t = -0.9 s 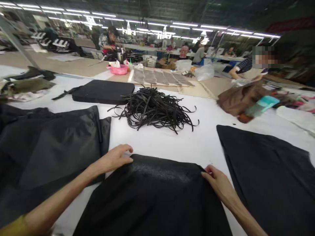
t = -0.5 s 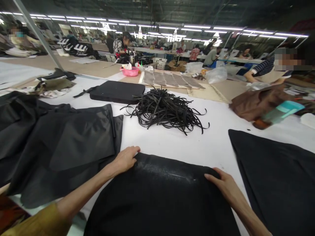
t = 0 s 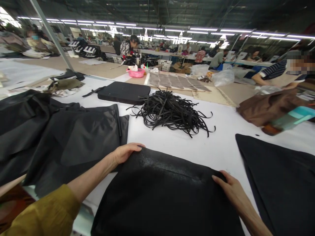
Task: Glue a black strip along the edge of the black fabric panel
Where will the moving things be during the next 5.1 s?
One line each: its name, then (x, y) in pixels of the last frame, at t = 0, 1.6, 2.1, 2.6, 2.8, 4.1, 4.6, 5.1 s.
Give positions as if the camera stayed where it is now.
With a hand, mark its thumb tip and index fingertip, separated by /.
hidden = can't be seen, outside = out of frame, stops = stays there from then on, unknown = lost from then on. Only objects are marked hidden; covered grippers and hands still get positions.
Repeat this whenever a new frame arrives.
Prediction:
black fabric panel with slit: (166, 195) (168, 184) (176, 180) (178, 179) (178, 178) (149, 175) (146, 169) (158, 185)
left hand: (142, 153)/(146, 151) (134, 156)/(137, 149) (140, 153)/(140, 151) (142, 149)/(140, 148) (140, 149)/(139, 147) (141, 149)/(145, 149) (137, 144)/(145, 151) (146, 160)/(148, 151)
right hand: (214, 174)/(214, 171) (212, 166)/(212, 171) (221, 183)/(206, 168) (223, 187)/(208, 169) (222, 186)/(209, 171) unknown

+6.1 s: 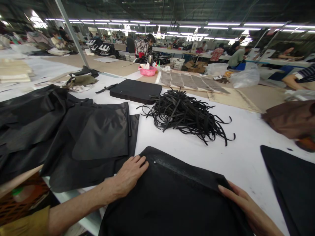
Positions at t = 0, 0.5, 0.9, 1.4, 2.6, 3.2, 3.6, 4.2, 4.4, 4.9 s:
black fabric panel with slit: (170, 200) (171, 201) (179, 205) (180, 203) (177, 204) stops
thin black strip: hidden hidden hidden hidden (194, 130) (178, 170) (184, 181) (182, 179) stops
left hand: (136, 173)/(148, 164) (140, 172)/(155, 162) (139, 165)/(156, 162) (138, 164)/(156, 161) (159, 154)/(164, 158) (163, 164)/(162, 171) (159, 168)/(157, 171) (157, 165)/(152, 167) (156, 163)/(150, 166) (154, 162)/(151, 165)
right hand: (220, 184)/(210, 177) (221, 185)/(212, 177) (227, 191)/(220, 179) (232, 195)/(230, 196) (190, 133)/(189, 135) (197, 176)/(193, 178) (225, 198)/(217, 198) (227, 200)/(224, 206) (224, 196)/(223, 204) (220, 194)/(224, 204)

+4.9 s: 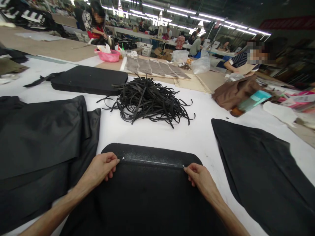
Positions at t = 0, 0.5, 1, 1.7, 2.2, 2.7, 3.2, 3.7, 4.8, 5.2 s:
left hand: (121, 160)/(118, 164) (119, 160)/(118, 163) (119, 160)/(118, 163) (119, 169)/(129, 165) (120, 170)/(132, 162) (147, 178)/(152, 169) (146, 178)/(152, 169) (146, 177)/(153, 168) (148, 202)/(157, 177) (114, 183)/(122, 168)
right hand: (185, 168)/(188, 175) (184, 168)/(188, 177) (185, 168)/(189, 177) (186, 168)/(190, 174) (190, 171)/(191, 172) (173, 173)/(168, 169) (172, 173)/(168, 169) (172, 173)/(167, 169) (193, 189)/(178, 172) (200, 184)/(187, 176)

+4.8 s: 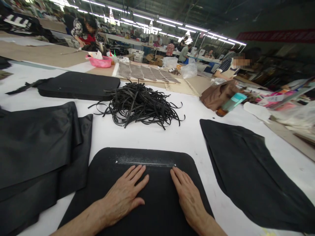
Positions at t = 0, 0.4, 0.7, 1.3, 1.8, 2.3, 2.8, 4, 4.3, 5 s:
thin black strip: hidden hidden hidden (158, 126) (138, 154) (142, 144) (147, 160) (148, 159) stops
left hand: (141, 203)/(150, 178) (107, 187)/(114, 172) (105, 166)/(110, 168) (127, 155)/(131, 158) (134, 154)/(136, 159) (113, 148)/(114, 151) (115, 157)/(112, 160) (111, 160)/(114, 160) (111, 159)/(113, 159) (112, 166)/(124, 160)
right hand: (183, 185)/(170, 170) (190, 180)/(178, 174) (164, 151)/(164, 155) (161, 127)/(159, 129) (140, 155)/(141, 158) (171, 141)/(168, 144) (174, 159)/(179, 165) stops

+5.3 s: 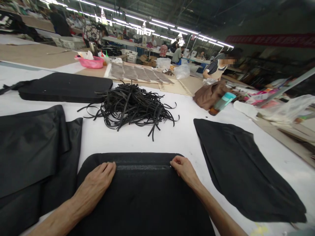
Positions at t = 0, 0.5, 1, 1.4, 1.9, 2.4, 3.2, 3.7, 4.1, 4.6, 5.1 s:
black fabric panel with slit: (140, 195) (140, 195) (138, 198) (139, 202) (137, 207) (134, 206) stops
thin black strip: (143, 163) (142, 162) (139, 164) (140, 169) (137, 175) (127, 182) stops
left hand: (101, 176)/(115, 165) (101, 176)/(115, 164) (100, 175)/(115, 163) (98, 175)/(114, 163) (97, 177)/(109, 162) outside/(139, 204) (124, 208)/(132, 190) (127, 187)/(141, 166) (125, 193)/(140, 167) (98, 183)/(114, 167) (121, 183)/(131, 171)
right hand: (171, 162)/(173, 166) (172, 162)/(172, 167) (172, 162)/(174, 165) (173, 160)/(175, 163) (177, 162)/(176, 161) (167, 220)/(164, 195) (168, 189)/(163, 176) (152, 170)/(143, 164) (164, 169)/(153, 162) (175, 167)/(165, 162) (176, 163)/(171, 164)

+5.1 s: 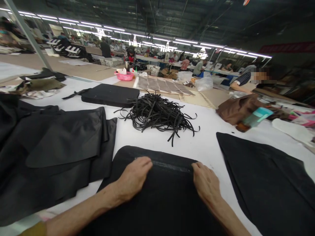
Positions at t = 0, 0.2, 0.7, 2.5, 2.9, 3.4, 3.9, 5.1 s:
black fabric panel with slit: (157, 195) (157, 195) (158, 193) (161, 194) (159, 192) (159, 193) (151, 195) (148, 190)
thin black strip: (165, 167) (165, 167) (165, 167) hidden (159, 163) (160, 166) (155, 168) (154, 166)
thin black strip: (165, 162) (165, 162) (157, 160) (160, 150) (159, 162) stops
left hand: (145, 173)/(153, 166) (165, 223)/(171, 196) (165, 221)/(171, 193) unknown
right hand: (196, 170)/(190, 171) (168, 159)/(164, 155) (167, 161)/(170, 161) (173, 148)/(176, 150) (190, 158)/(187, 151) (185, 173)/(179, 173) (183, 173)/(177, 175) (145, 167)/(141, 167)

